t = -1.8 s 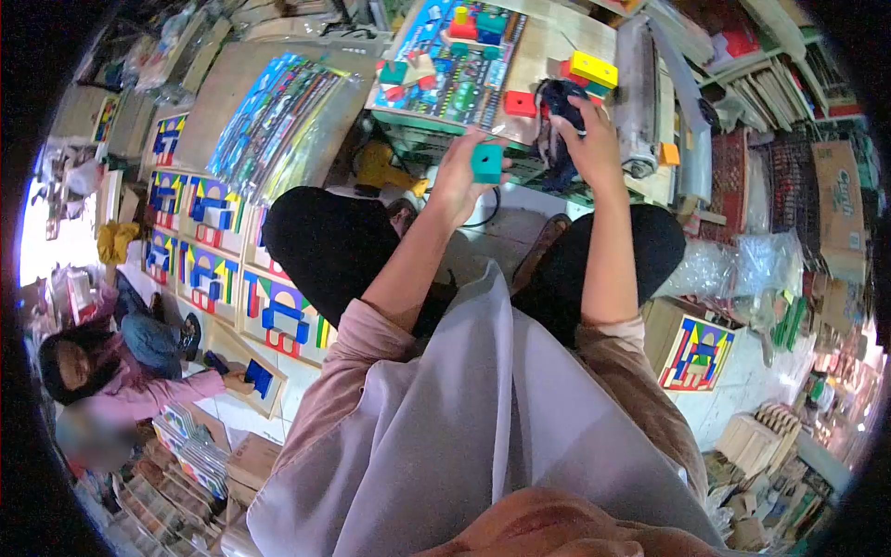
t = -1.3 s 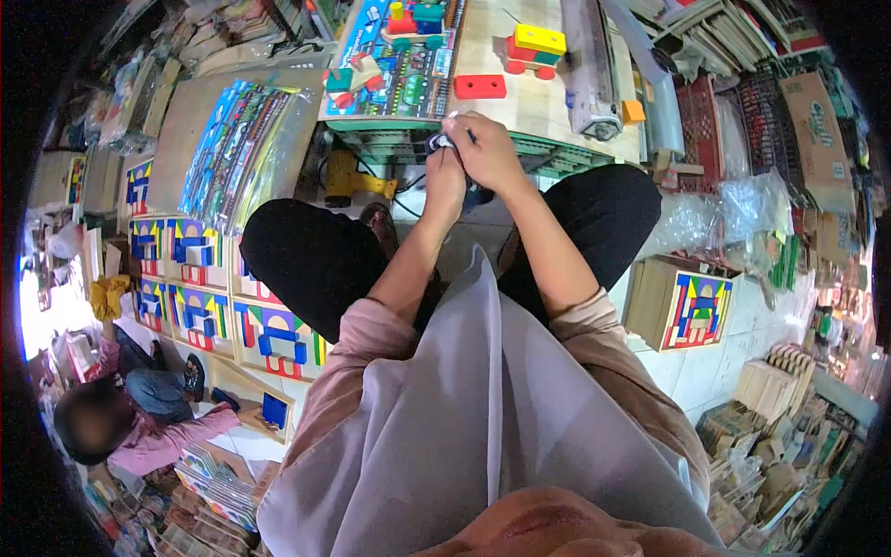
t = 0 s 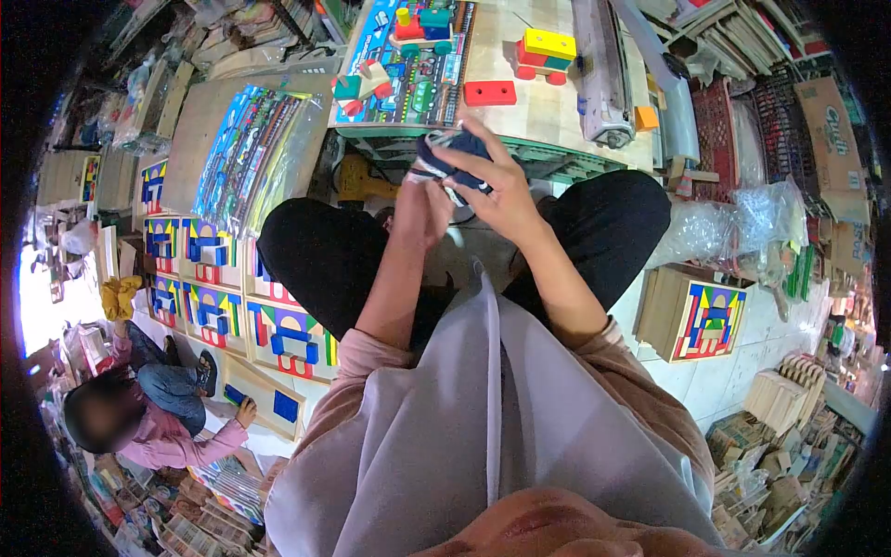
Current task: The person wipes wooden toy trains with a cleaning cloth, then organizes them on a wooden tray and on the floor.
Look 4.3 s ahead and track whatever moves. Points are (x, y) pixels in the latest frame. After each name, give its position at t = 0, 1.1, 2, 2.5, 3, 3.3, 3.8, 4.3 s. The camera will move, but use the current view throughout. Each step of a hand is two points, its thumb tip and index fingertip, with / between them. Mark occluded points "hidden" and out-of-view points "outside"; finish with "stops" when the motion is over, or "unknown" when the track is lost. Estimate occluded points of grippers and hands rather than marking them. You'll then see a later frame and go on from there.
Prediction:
dark blue cleaning cloth: (457, 159) (495, 120) (495, 120) (495, 120) (519, 133) (452, 112) (451, 119) (495, 200)
large teal wooden block: hidden (438, 135) (385, 72) (468, 53) (489, 67) stops
small teal wooden block: (347, 88) (347, 88) (303, 73) (442, 95) (453, 96) stops
wooden train car base with pegs and red wheels: (366, 88) (366, 88) (366, 88) (366, 88) (414, 75) (423, 100) (440, 138) (454, 176)
left hand: (438, 158)/(442, 134) (402, 124)/(387, 112) (297, 61)/(308, 71) (444, 105)/(428, 87) (403, 75)/(388, 60) (425, 85)/(406, 79) (438, 133)/(431, 93) (435, 167)/(439, 154)
right hand: (462, 170)/(452, 144) (435, 156)/(428, 108) (382, 97)/(381, 68) (473, 67)/(459, 39) (550, 111)/(555, 103) (488, 109)/(495, 94) (459, 124)/(462, 106) (504, 141)/(481, 143)

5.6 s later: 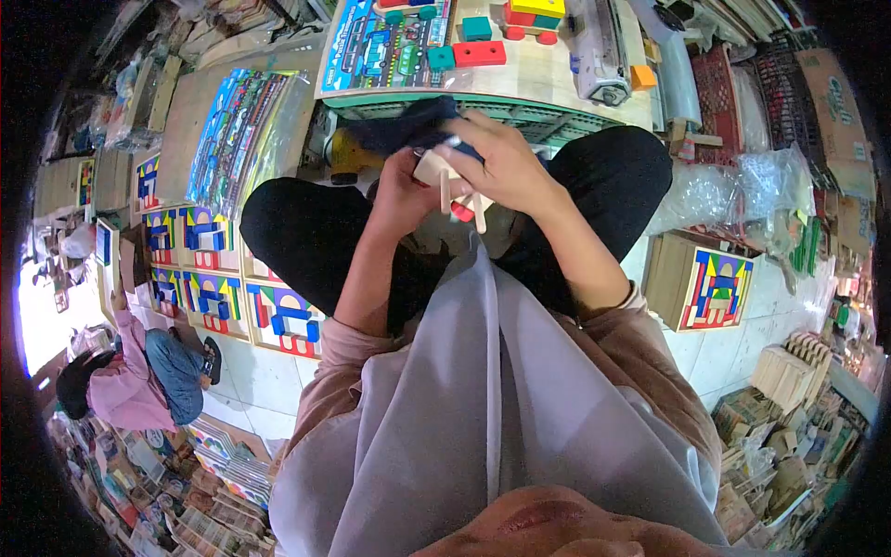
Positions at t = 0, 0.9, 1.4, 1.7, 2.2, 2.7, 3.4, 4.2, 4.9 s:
dark blue cleaning cloth: (406, 128) (552, 77) (548, 73) (544, 81) (429, 137) (397, 206) (441, 130) (470, 175) (470, 205)
wooden train car base with pegs and red wheels: (452, 184) (459, 213) (401, 143) (390, 138) (425, 182) (428, 195) (432, 212) (409, 165) (398, 177)
left hand: (468, 183)/(449, 141) (441, 244)/(442, 172) (395, 162)/(367, 121) (368, 168)/(363, 105) (394, 152)/(418, 126) (336, 174)/(376, 116) (374, 162)/(447, 158) (431, 186)/(411, 122) (373, 149)/(384, 132)
right hand: (446, 154)/(446, 140) (526, 54)/(555, 45) (488, 54)/(488, 34) (545, 66)/(551, 50) (428, 151)/(415, 126) (406, 179)/(375, 150) (451, 181)/(429, 173) (482, 194)/(450, 176) (505, 227)/(507, 225)

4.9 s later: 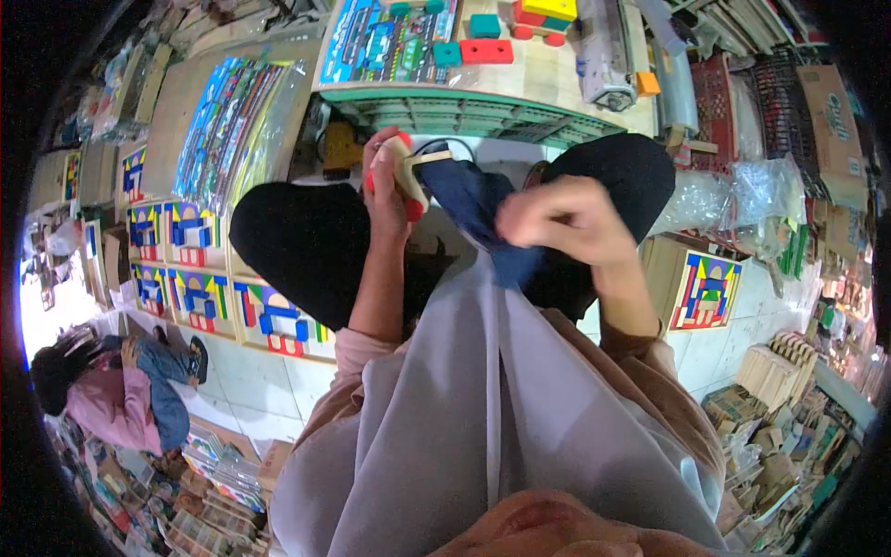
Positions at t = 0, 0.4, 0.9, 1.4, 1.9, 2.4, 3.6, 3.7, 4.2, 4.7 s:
dark blue cleaning cloth: (480, 209) (656, 255) (627, 240) (599, 227) stops
large teal wooden block: (484, 25) (484, 25) (472, 27) (598, 35) (685, 152) (441, 120) (367, 141) (373, 137) (364, 30) (381, 32)
wooden train car base with pegs and red wheels: (402, 177) (414, 173) (397, 169) (391, 167) (428, 152) (422, 157) (390, 157) (395, 153) (376, 44) (397, 45)
red two-hole wooden block: (486, 52) (486, 52) (486, 52) (486, 52) (486, 52) (486, 52) (697, 66) (723, 104) (662, 85) (556, 82)
orange wooden cube: (647, 84) (647, 84) (647, 84) (647, 84) (647, 84) (647, 84) (647, 84) (647, 84) (646, 83) (488, 134)
left hand: (380, 147)/(390, 129) (340, 150)/(405, 118) (324, 174)/(374, 134) (324, 170)/(363, 134) (375, 139)/(415, 111) (373, 149)/(388, 116) (338, 159)/(364, 124) (345, 154)/(371, 119) (355, 47)/(346, 38) (467, 96)/(488, 87)
right hand: (526, 236)/(526, 234) (696, 195)/(693, 171) (487, 31)/(459, 8) (592, 49)/(590, 2) (678, 174)/(689, 133) (451, 146)/(434, 99) (673, 70)/(675, 39) (690, 102)/(699, 91) (646, 86)/(663, 82) (528, 103)/(548, 76)

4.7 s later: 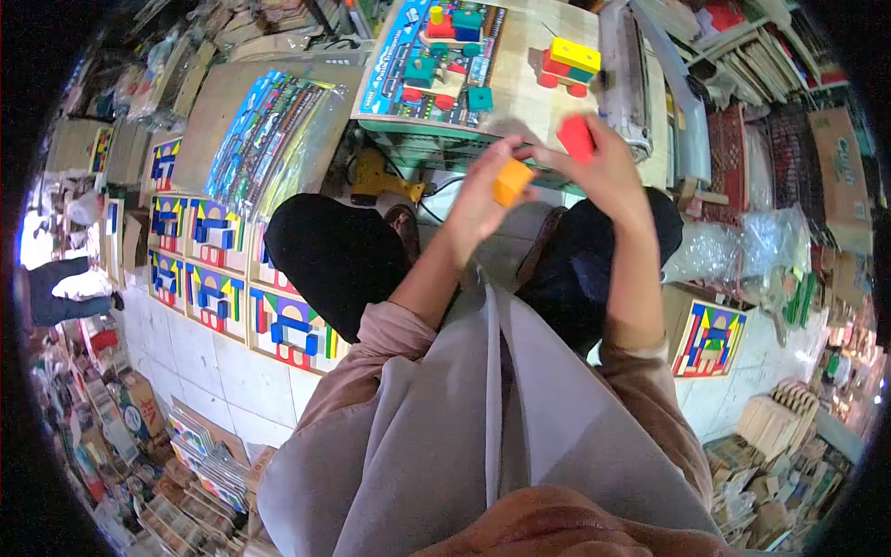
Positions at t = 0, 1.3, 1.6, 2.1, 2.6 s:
dark blue cleaning cloth: (592, 276) (480, 209) (537, 207) (512, 175) (502, 200)
red two-hole wooden block: (576, 138) (539, 124) stops
orange wooden cube: (511, 182) hidden (463, 205) (478, 201) hidden
left hand: (496, 144)/(515, 137) (451, 179)/(480, 188) (430, 177)/(472, 174) (450, 180)/(479, 172) (481, 190)/(498, 184)
right hand: (549, 155)/(570, 130) (483, 177)/(502, 160) (523, 175)/(524, 164) (513, 156)/(518, 152) (523, 147)/(510, 153)

